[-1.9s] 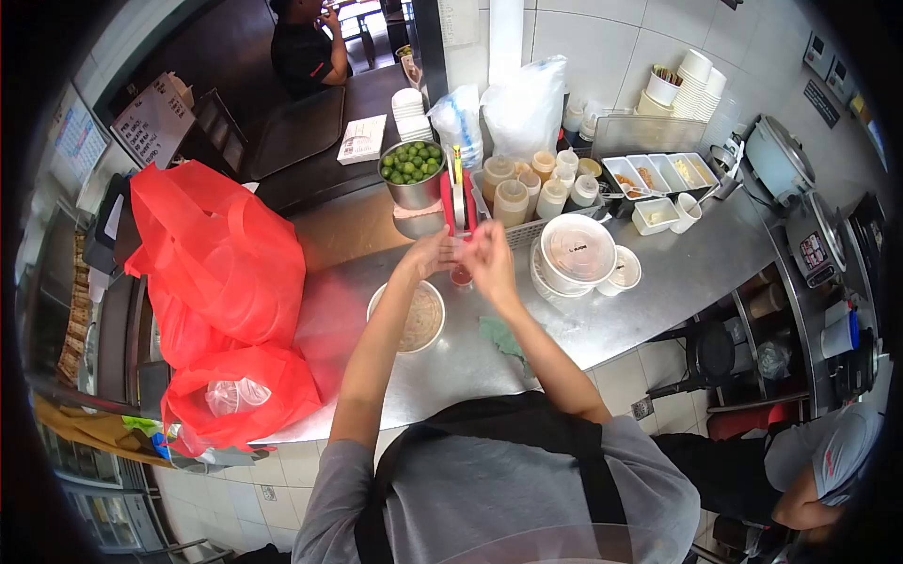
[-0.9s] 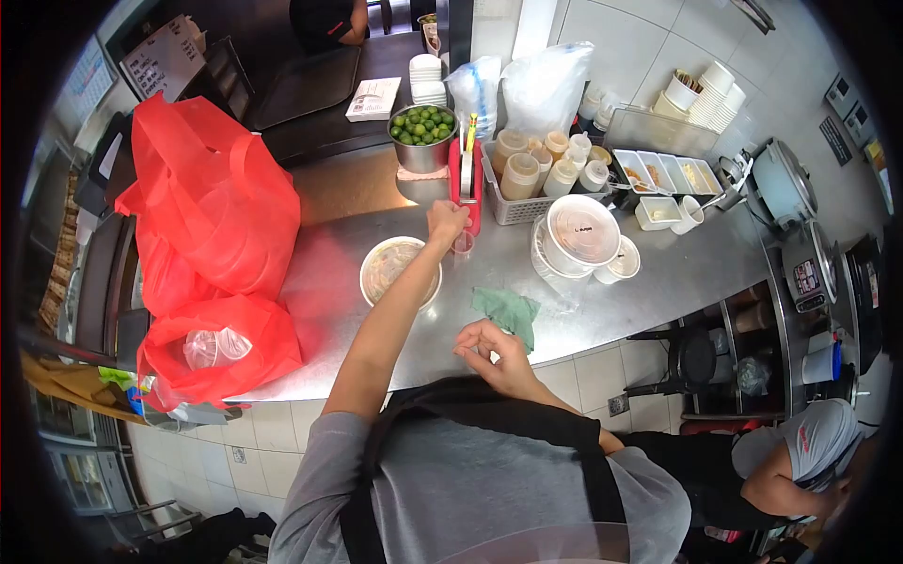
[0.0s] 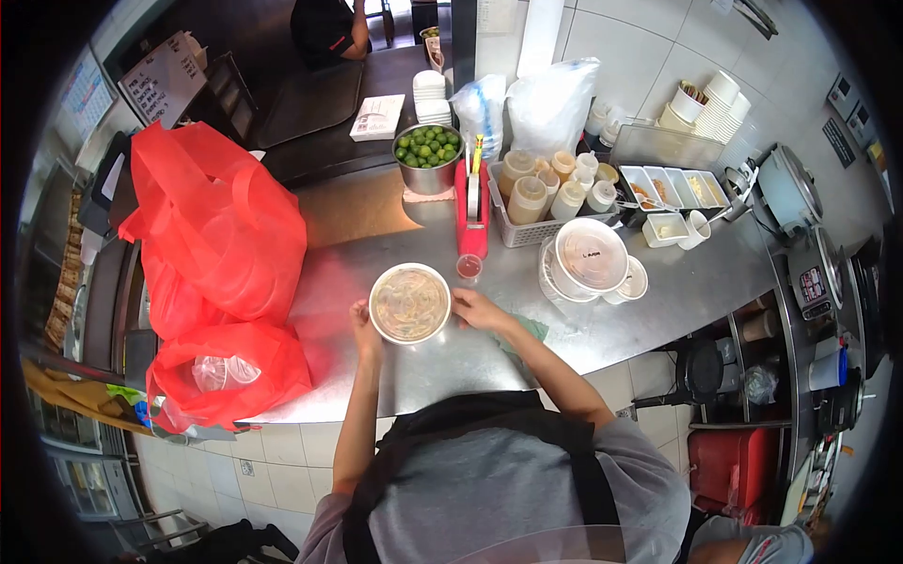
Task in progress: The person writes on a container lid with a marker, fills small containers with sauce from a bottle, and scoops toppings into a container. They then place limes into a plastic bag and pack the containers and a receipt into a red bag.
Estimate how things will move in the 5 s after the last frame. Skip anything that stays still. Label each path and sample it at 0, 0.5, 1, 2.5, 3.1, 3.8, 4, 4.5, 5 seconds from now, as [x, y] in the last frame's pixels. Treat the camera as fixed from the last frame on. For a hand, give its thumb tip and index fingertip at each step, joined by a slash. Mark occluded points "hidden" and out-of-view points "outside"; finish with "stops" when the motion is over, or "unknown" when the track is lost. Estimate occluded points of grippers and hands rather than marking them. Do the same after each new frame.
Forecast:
yellow marker: [477, 154] [477, 154] [468, 151] [496, 246] [423, 278] [422, 280] [421, 278] [419, 279] [429, 270]
left hand: [378, 305]/[367, 298] [374, 339]/[387, 323] [374, 299]/[357, 273] [382, 338]/[372, 341] [399, 341]/[384, 343] stops
right hand: [446, 303]/[449, 311] [451, 278]/[430, 289] [447, 161]/[457, 155] [534, 200]/[483, 231] [398, 307]/[416, 302] [400, 302]/[415, 301] [401, 301]/[416, 300] [402, 298]/[416, 299] [406, 292]/[421, 293]

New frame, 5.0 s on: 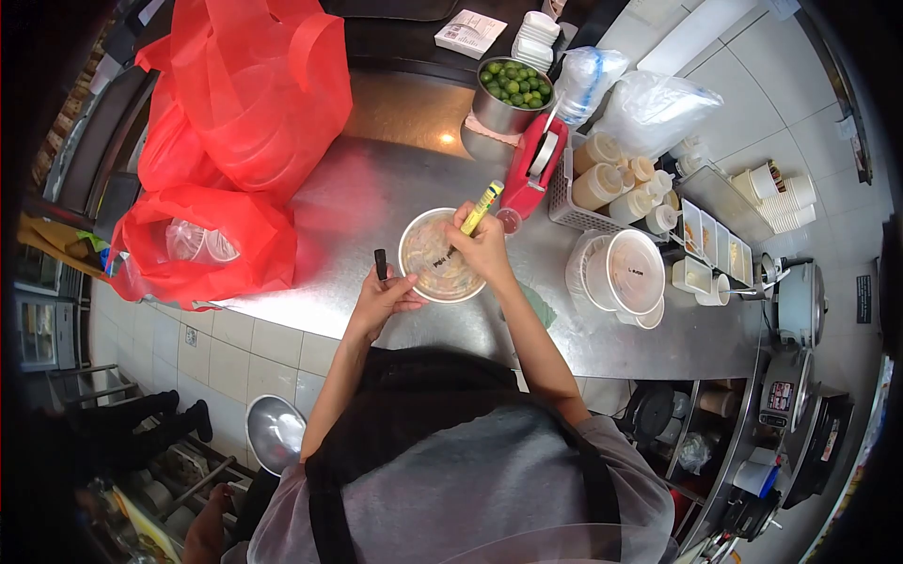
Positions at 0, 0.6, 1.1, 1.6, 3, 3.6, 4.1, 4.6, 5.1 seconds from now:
white paper food bowl with clear lid: [443, 255] [443, 255] [443, 255] [443, 255] [466, 268] [466, 268] [458, 277] [481, 371] [608, 391]
yellow marker: [478, 213] [481, 210] [480, 210] [480, 211] [460, 202] [558, 96] [559, 116] stops
black marker cap: [381, 264] [381, 264] [381, 264] [380, 265] [451, 256] hidden hidden hidden hidden
left hand: [411, 275]/[395, 273] [411, 275]/[394, 272] [411, 276]/[395, 273] [412, 275]/[394, 273] [450, 261]/[437, 255] [408, 266]/[394, 241] [408, 244]/[419, 238] [448, 347]/[450, 318] [599, 380]/[604, 352]
right hand: [443, 226]/[460, 233] [448, 224]/[463, 231] [449, 222]/[462, 229] [450, 222]/[465, 230] [506, 180]/[518, 157] [554, 113]/[574, 89] [469, 239]/[459, 230] [502, 327]/[495, 312] [630, 391]/[628, 378]

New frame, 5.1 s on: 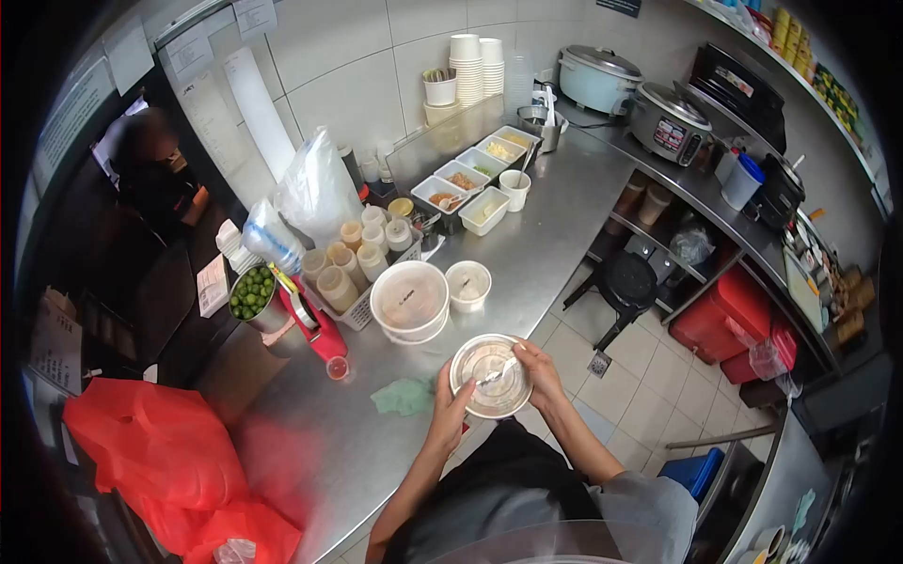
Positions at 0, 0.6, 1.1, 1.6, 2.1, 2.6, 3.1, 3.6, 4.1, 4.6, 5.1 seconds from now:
white paper food bowl with clear lid: [491, 375] [514, 239] stops
small clear sauce cup with hinged lid: hidden hidden hidden hidden [371, 100] [349, 344] [313, 449] [303, 452] [303, 466] [306, 445] [281, 404]
small clear sauce cup with hinged lid: hidden hidden hidden hidden hidden hidden hidden [313, 430] [335, 397] stops
squeeze bottle of brown sauce: [337, 289] [337, 289] [337, 289] [337, 289] [337, 289] [337, 289] [337, 289] [337, 289] [337, 289] [332, 287] [269, 237]
left hand: [473, 380]/[459, 359] [508, 300]/[496, 288] [515, 313]/[514, 289] [499, 326]/[498, 302] [429, 373]/[422, 350] [376, 368]/[321, 343] [323, 452]/[299, 445] [313, 450]/[300, 439] [303, 466]/[291, 454] [315, 451]/[293, 437] [296, 416]/[269, 399]
right hand: [516, 347]/[505, 341] [524, 211]/[523, 200] [381, 145]/[386, 132] [384, 161]/[385, 143] [366, 113]/[368, 95] [372, 361]/[327, 330] [334, 416]/[322, 402] [306, 442]/[298, 434] [328, 433]/[313, 413] [328, 297]/[325, 265] [262, 251]/[258, 190]

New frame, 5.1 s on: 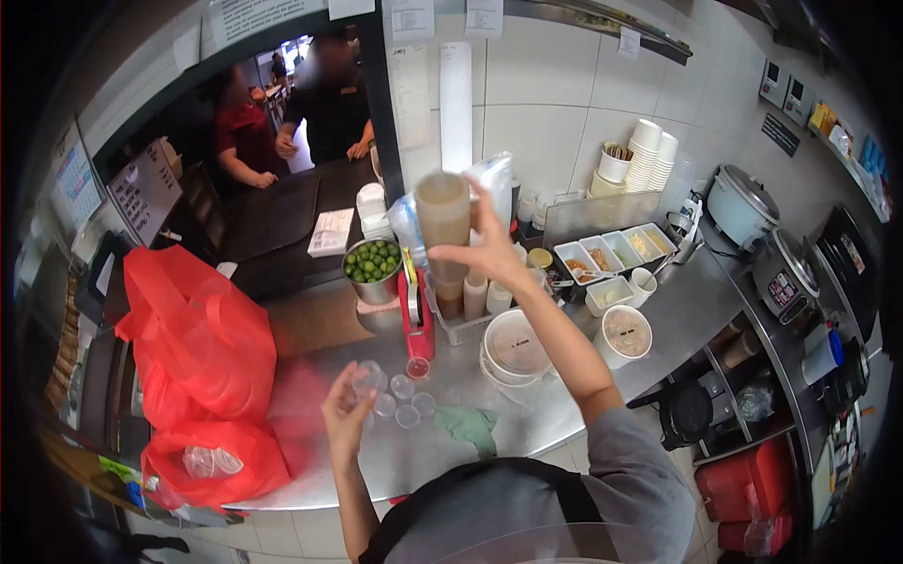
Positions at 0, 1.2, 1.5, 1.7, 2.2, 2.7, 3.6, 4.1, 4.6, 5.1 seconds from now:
small clear sauce cup with hinged lid: [367, 378] [376, 354] [379, 354] [378, 352] [383, 388] [392, 401] [401, 403] [428, 408] [416, 418] [413, 427]
squeeze bottle of brown sauce: [444, 237] [412, 303] [417, 305] [417, 313] [445, 292] [454, 301] stops
left hand: [375, 395]/[356, 367] [385, 368]/[360, 345] [386, 368]/[363, 345] [384, 365]/[362, 345] [388, 403]/[363, 380] [398, 418]/[375, 392] [400, 420]/[383, 389] [371, 417]/[389, 414] [397, 415]/[407, 416] [398, 415]/[405, 421]
right hand: [438, 248]/[456, 191] [413, 299]/[401, 297] [429, 300]/[404, 295] [435, 323]/[410, 295] [444, 318]/[443, 264] [457, 316]/[450, 277] [419, 382]/[413, 396] [436, 397]/[430, 403] [421, 403]/[413, 407] [414, 421]/[406, 417]

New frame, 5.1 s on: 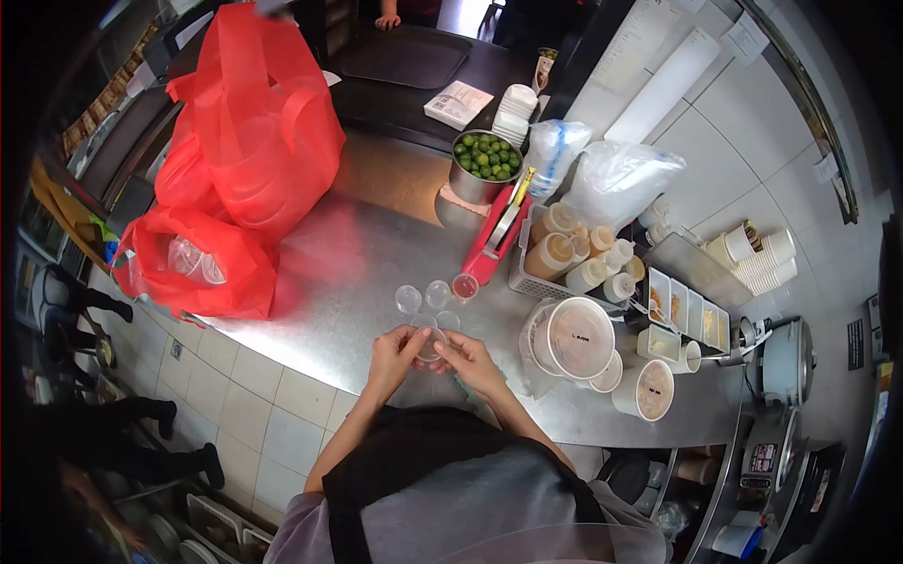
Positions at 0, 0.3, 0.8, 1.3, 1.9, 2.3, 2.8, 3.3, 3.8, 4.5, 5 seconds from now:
small clear sauce cup with hinged lid: [427, 345] [425, 355] [408, 349] [429, 331] [393, 324] stops
small clear sauce cup with hinged lid: [408, 299] [408, 299] [408, 299] [408, 299] [405, 282] [549, 243] [645, 263] [641, 274] [642, 273] [642, 270] [664, 270]
small white spoon: hidden hidden hidden hidden hidden [641, 300] [652, 298] [643, 300] [643, 296] [658, 290] [696, 276]
left hand: [426, 331]/[427, 339] [428, 339]/[422, 348] [411, 335]/[411, 340] [392, 307]/[393, 277] [414, 298]/[426, 268] [578, 257]/[573, 231] [656, 285]/[663, 258] [661, 291]/[665, 262] [657, 290]/[664, 250] [653, 293]/[662, 249] [672, 290]/[676, 238]
right hand: [437, 346]/[429, 334] [432, 350]/[426, 342] [411, 359]/[415, 338] [435, 363]/[437, 333] [657, 306]/[663, 297] [648, 301]/[648, 295] [653, 303]/[653, 298] [651, 294]/[648, 290] [654, 295]/[652, 293] [675, 293]/[673, 289] [711, 280]/[713, 270]

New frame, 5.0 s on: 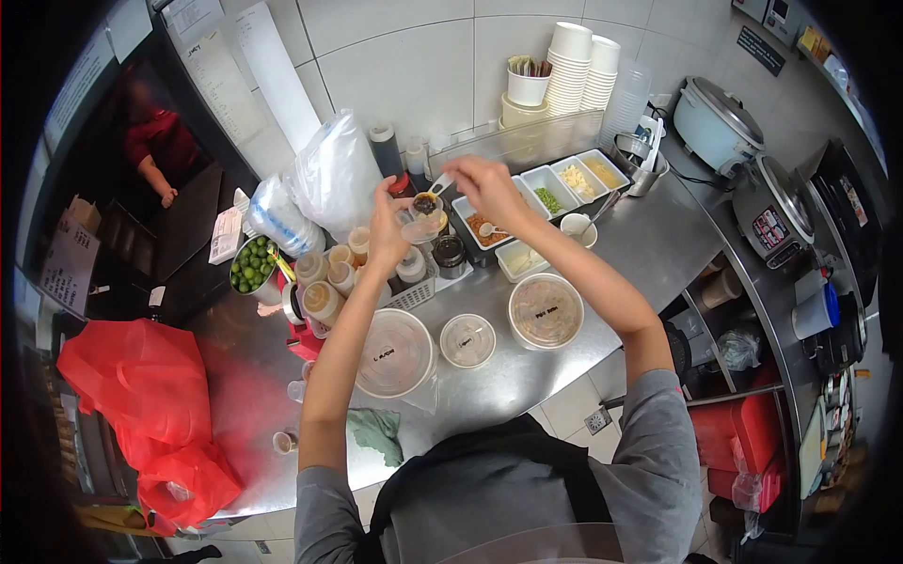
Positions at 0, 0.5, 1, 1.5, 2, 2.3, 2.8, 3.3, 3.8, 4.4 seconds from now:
small clear sauce cup with hinged lid: [423, 211] [416, 216] [407, 227] [414, 228] [416, 229] [413, 230] [412, 233] [423, 219] [420, 220] [391, 257]
small white spoon: [433, 193] [421, 200] [449, 214] [452, 246] [458, 241] [460, 238] [463, 226] [436, 198] [434, 196] [456, 243]
left hand: [438, 225]/[393, 180] [426, 229]/[386, 182] [416, 244]/[379, 199] [427, 244]/[386, 196] [424, 246]/[389, 198] [423, 248]/[388, 198] [420, 250]/[387, 202] [433, 234]/[391, 189] [429, 236]/[390, 190] [400, 280]/[359, 218]
right hand: [456, 177]/[449, 166] [448, 201]/[435, 189] [471, 197]/[466, 192] [455, 236]/[454, 234] [469, 225]/[465, 226] [475, 220]/[473, 221] [479, 210]/[475, 210] [455, 178]/[449, 176] [461, 180]/[456, 178] [461, 228]/[460, 221]

